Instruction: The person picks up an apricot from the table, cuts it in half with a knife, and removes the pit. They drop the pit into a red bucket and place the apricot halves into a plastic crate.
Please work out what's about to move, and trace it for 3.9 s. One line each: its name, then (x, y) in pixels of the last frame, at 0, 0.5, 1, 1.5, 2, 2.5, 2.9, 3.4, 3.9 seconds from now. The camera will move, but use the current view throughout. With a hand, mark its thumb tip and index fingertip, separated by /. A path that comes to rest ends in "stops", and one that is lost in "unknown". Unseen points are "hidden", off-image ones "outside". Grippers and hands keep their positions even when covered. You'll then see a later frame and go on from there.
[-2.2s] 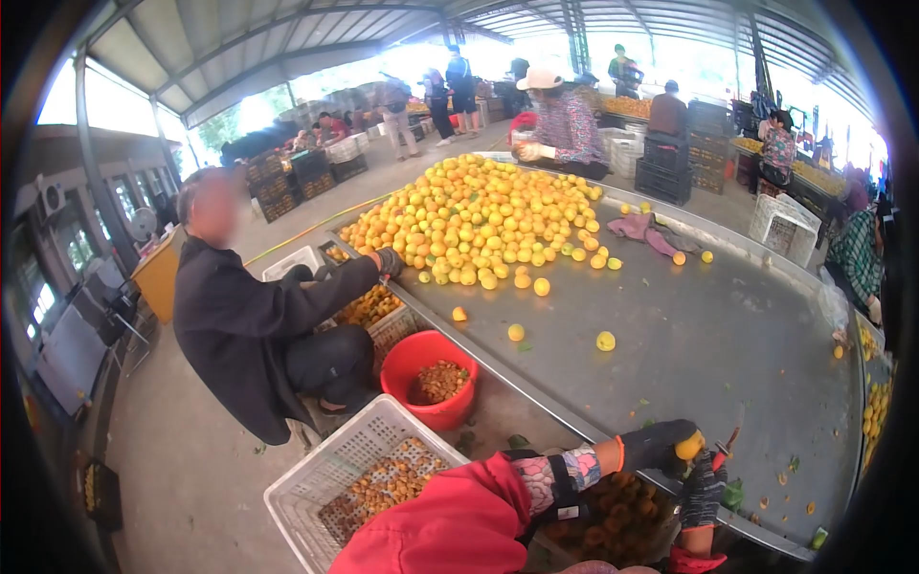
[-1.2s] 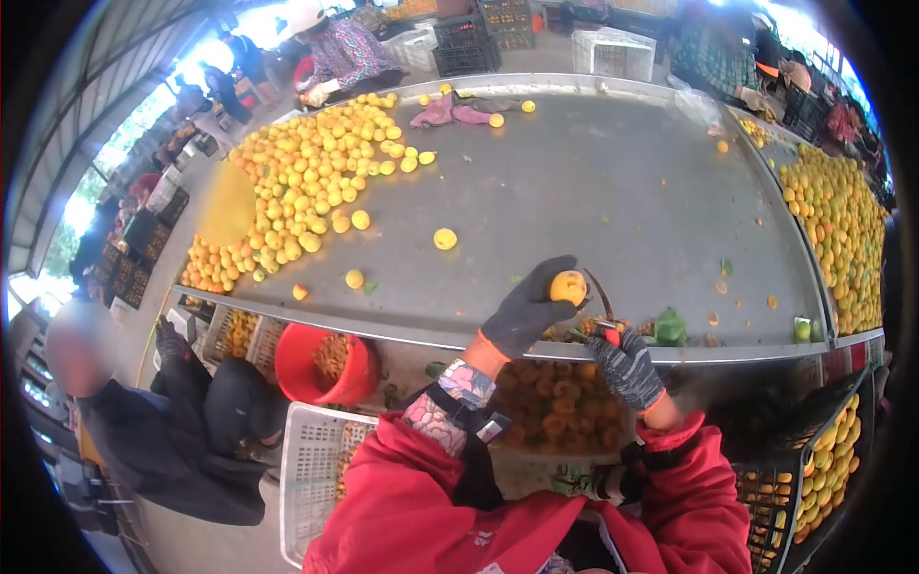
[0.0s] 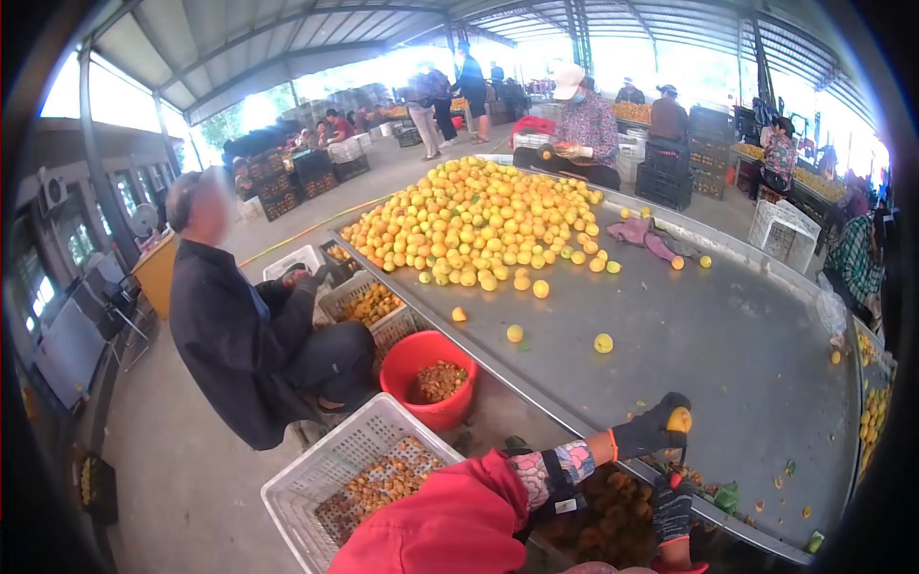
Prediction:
curved knife with red handle: (678, 471) (677, 469) (678, 468) (679, 471) (676, 471) (674, 469) (681, 468) (676, 471) (705, 460)
orange apricot: (679, 420) (682, 427) (686, 428) (683, 432) (684, 434) (687, 434) (686, 433) (687, 441) (682, 462)
left hand: (685, 442)/(689, 408) (684, 422)/(690, 419) (686, 413)/(693, 424) (690, 427)/(688, 431) (689, 436)/(689, 434) (692, 417)/(698, 436) (692, 426)/(692, 425) (690, 432)/(696, 436) (691, 449)/(702, 443)
right hand: (667, 476)/(669, 475) (663, 476)/(663, 477) (660, 479)/(664, 479) (665, 480)/(671, 479) (659, 478)/(663, 478) (652, 478)/(653, 480) (661, 482)/(663, 483) (660, 476)/(663, 475) (677, 475)/(692, 459)

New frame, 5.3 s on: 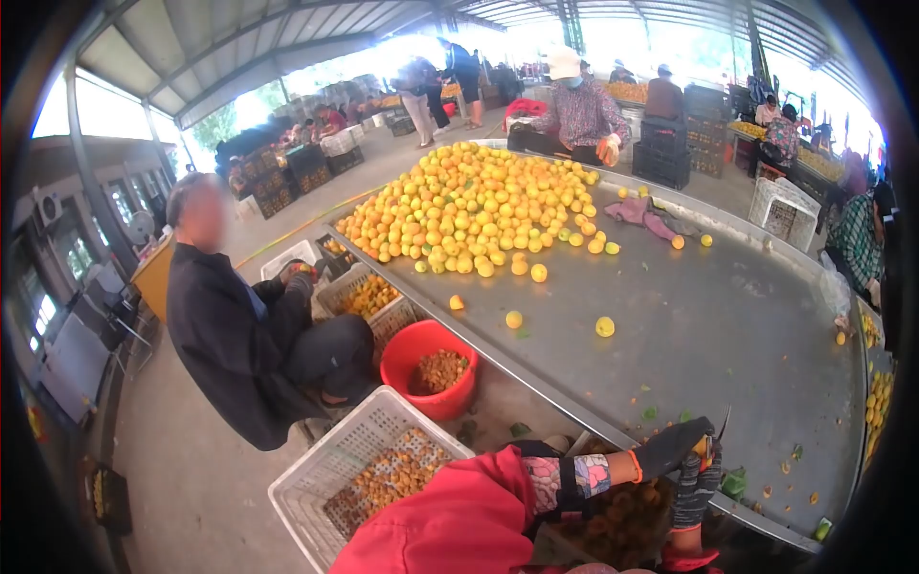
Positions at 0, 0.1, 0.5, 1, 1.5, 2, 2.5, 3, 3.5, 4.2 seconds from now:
curved knife with red handle: (717, 441) (719, 443) (724, 450) (747, 434) (747, 435) (740, 441) (735, 443) (769, 456) (777, 472) (794, 471)
orange apricot: (702, 446) (704, 445) (708, 444) (710, 443) (710, 447) (703, 446) (690, 460) (693, 466) (694, 483) (698, 475)
left hand: (699, 450)/(710, 423) (700, 445)/(714, 421) (703, 443)/(714, 419) (708, 447)/(719, 418) (710, 436)/(718, 439) (709, 438)/(705, 443) (704, 442)/(706, 453) (701, 457)/(702, 463) (695, 484)/(702, 482) (692, 489)/(705, 468)
right hand: (690, 456)/(707, 436) (692, 456)/(706, 437) (699, 453)/(704, 436) (722, 448)/(718, 431) (702, 460)/(719, 439) (712, 453)/(718, 440) (702, 452)/(712, 443) (752, 449)/(743, 448) (763, 457)/(755, 446) (789, 452)/(770, 467)

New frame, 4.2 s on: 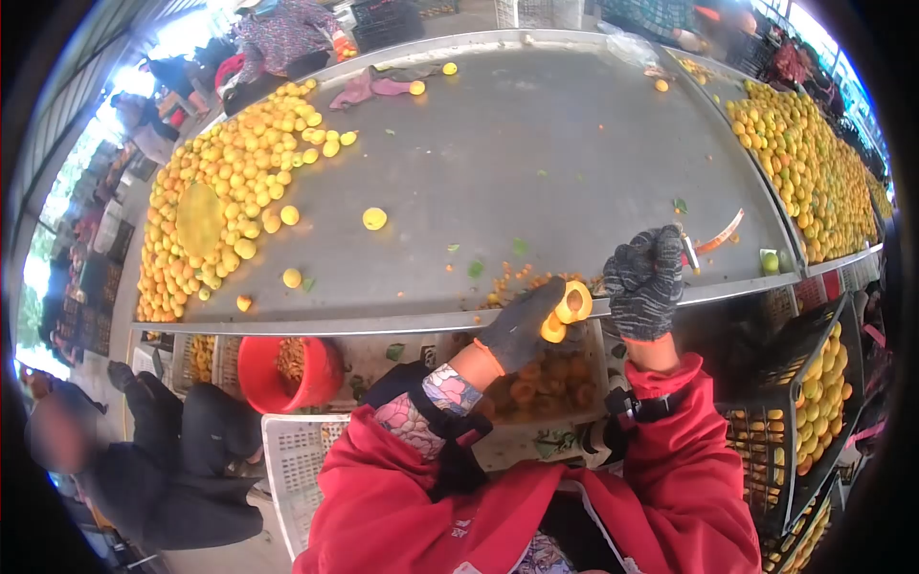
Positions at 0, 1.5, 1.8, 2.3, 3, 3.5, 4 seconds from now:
curved knife with red handle: (694, 251) (657, 280) (640, 252) (629, 263) (627, 257) (622, 263) (523, 443)
orange apricot: (567, 309) (568, 328) (562, 296) (557, 301) hidden hidden hidden
left hand: (570, 330)/(572, 294) (585, 349)/(593, 299) (577, 324)/(562, 280) (561, 323)/(561, 286) (514, 379)/(518, 370) (500, 363)/(500, 352) (474, 393)/(544, 412)
right hand: (670, 233)/(653, 261) (590, 280)/(612, 242) (592, 261)/(588, 257) (583, 264)/(585, 257) (589, 268)/(589, 256) (587, 278)/(589, 266) (536, 441)/(526, 418)

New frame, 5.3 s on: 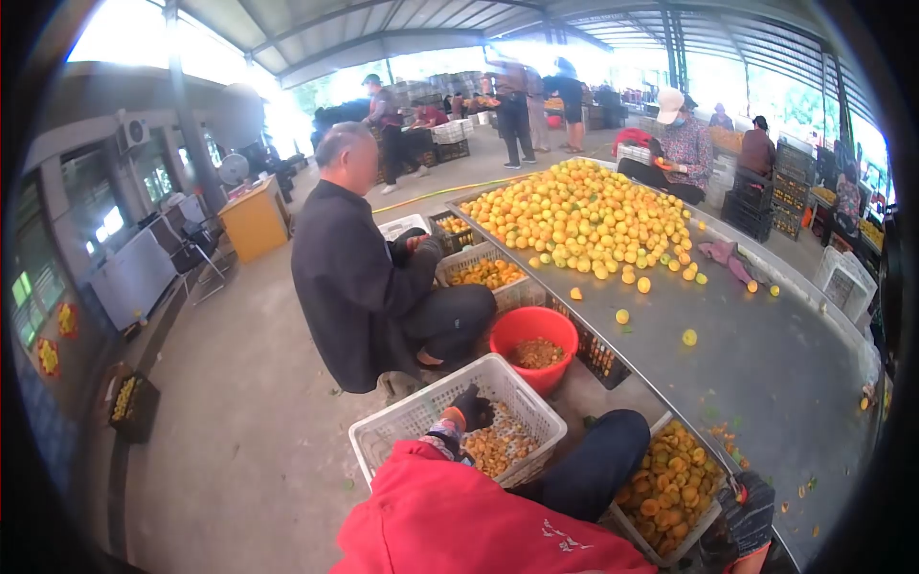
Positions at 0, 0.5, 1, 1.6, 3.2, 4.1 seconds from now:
left hand: (472, 385)/(492, 400) (477, 400)/(486, 418) (499, 416)/(501, 423) (488, 413)/(492, 421) (547, 378)/(552, 384) (714, 501)/(715, 511)
right hand: (727, 496)/(736, 486) (735, 499)/(742, 490) (738, 495)/(743, 483) (736, 489)/(738, 476) (712, 516)/(727, 502) unknown

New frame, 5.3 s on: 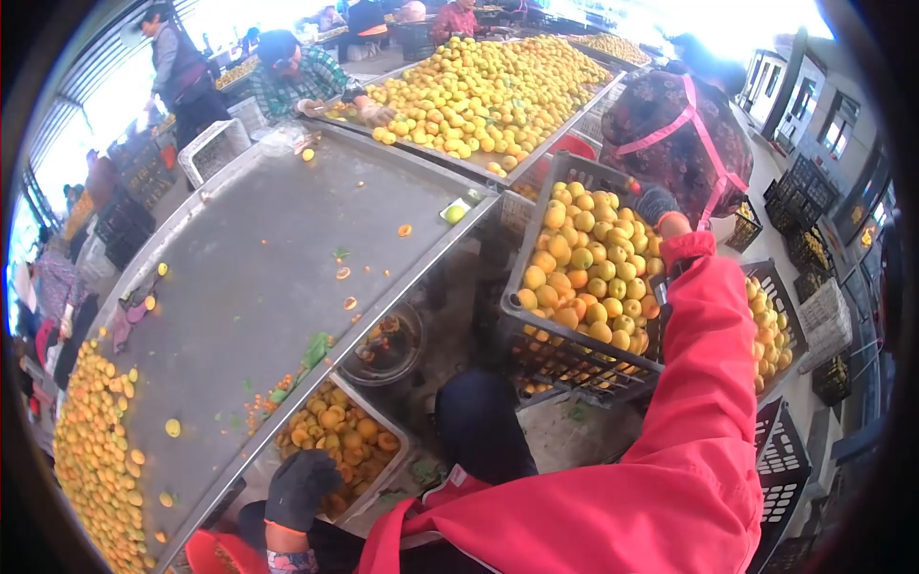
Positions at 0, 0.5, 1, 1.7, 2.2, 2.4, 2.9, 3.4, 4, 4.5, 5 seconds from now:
curved knife with red handle: (630, 184) (579, 195) (568, 200) (570, 187) (504, 299) (575, 211) (573, 227) (538, 209) (266, 366) (234, 408) (214, 456)
orange apricot: hidden hidden hidden (541, 212) (407, 441) (350, 438) (326, 446) (288, 454) (218, 416) (219, 421) (221, 425)
yellow apricot: hidden hidden hidden hidden hidden hidden hidden (525, 244) (275, 395) (240, 430) (217, 472)
left hand: (323, 474)/(327, 461) (310, 463)/(322, 454) (324, 477)/(328, 462) (332, 452)/(344, 433) (396, 437)/(414, 419) (347, 440)/(357, 420) (307, 440)/(327, 429) (287, 454)/(292, 435) (226, 421)/(205, 399) (232, 422)/(215, 407) (235, 491)/(216, 461)
right hand: (622, 197)/(634, 195) (568, 210)/(574, 203) (553, 222)/(558, 202) (542, 215)/(549, 216) (482, 337)/(480, 323) (554, 232)/(565, 226) (557, 248)/(563, 239) (547, 230)/(548, 243) (284, 400)/(279, 382) (248, 436)/(245, 424) (224, 479)/(213, 461)

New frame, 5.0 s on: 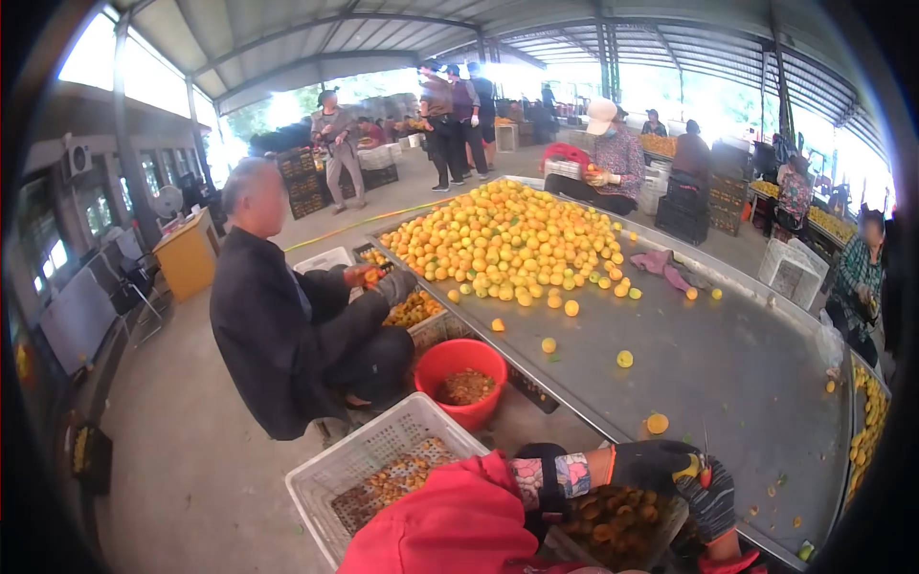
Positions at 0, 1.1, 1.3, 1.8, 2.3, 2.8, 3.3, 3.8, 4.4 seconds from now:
curved knife with red handle: (705, 466) (686, 529) (684, 527) (694, 503) (720, 481) (746, 464) (696, 522) (683, 529) (678, 524)
yellow apricot: (688, 468) (674, 512) (678, 512) (681, 500) (708, 475) (691, 446) (689, 473) (688, 478) (684, 480)
left hand: (675, 487)/(697, 466) (666, 537)/(688, 508) (672, 541)/(695, 509) (687, 520)/(696, 494) (704, 493)/(720, 468) (691, 429)/(699, 439) (685, 485)/(701, 458) (680, 496)/(702, 463) (686, 481)/(693, 476)
right hand: (686, 477)/(694, 462) (669, 545)/(680, 527) (673, 542)/(685, 525) (684, 508)/(687, 492) (690, 510)/(691, 503) (731, 480)/(737, 474) (677, 536)/(684, 528) (665, 541)/(680, 529) (665, 533)/(673, 529)

